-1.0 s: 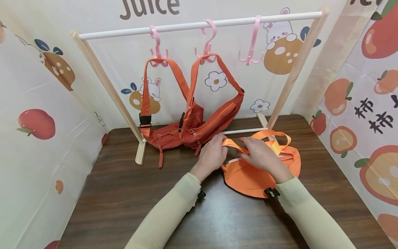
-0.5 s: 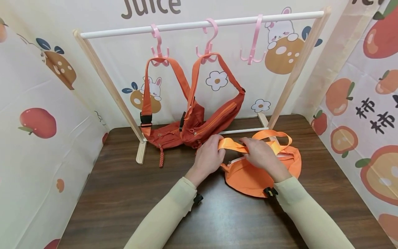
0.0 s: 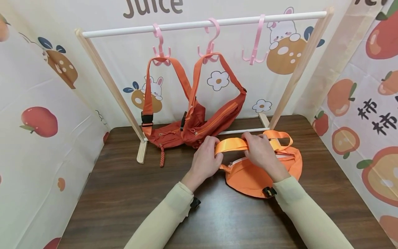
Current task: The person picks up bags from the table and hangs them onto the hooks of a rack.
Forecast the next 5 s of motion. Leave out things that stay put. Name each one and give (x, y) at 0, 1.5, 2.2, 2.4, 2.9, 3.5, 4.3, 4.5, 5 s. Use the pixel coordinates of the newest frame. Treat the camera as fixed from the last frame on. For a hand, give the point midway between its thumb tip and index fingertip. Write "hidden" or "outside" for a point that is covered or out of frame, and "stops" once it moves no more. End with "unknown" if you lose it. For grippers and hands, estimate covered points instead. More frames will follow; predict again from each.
bright orange waist bag: (262, 173) (257, 177) (250, 181) (247, 181) (244, 180) (240, 178) (243, 175) (244, 171) (246, 164)
left hand: (220, 148) (216, 142) (200, 139) (198, 137) (198, 137) (207, 125) (232, 101) (234, 98) (235, 92)
right hand: (246, 144) (221, 145) (240, 136) (246, 130) (250, 122) (251, 111) (253, 101) (255, 98) (262, 86)

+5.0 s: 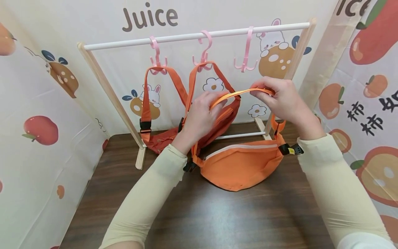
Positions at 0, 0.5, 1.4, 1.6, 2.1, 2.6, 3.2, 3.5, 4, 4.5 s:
bright orange waist bag: (240, 165) (239, 154) (243, 138) (243, 136) (242, 135) (240, 137) (239, 137) (239, 139) (239, 143) (239, 144)
left hand: (228, 97) (230, 86) (234, 64) (233, 63) (233, 63) (231, 67) (230, 73) (227, 81) (225, 92) (225, 95)
right hand: (253, 91) (261, 75) (270, 49) (270, 47) (267, 48) (262, 54) (260, 59) (260, 61) (258, 69) (256, 68)

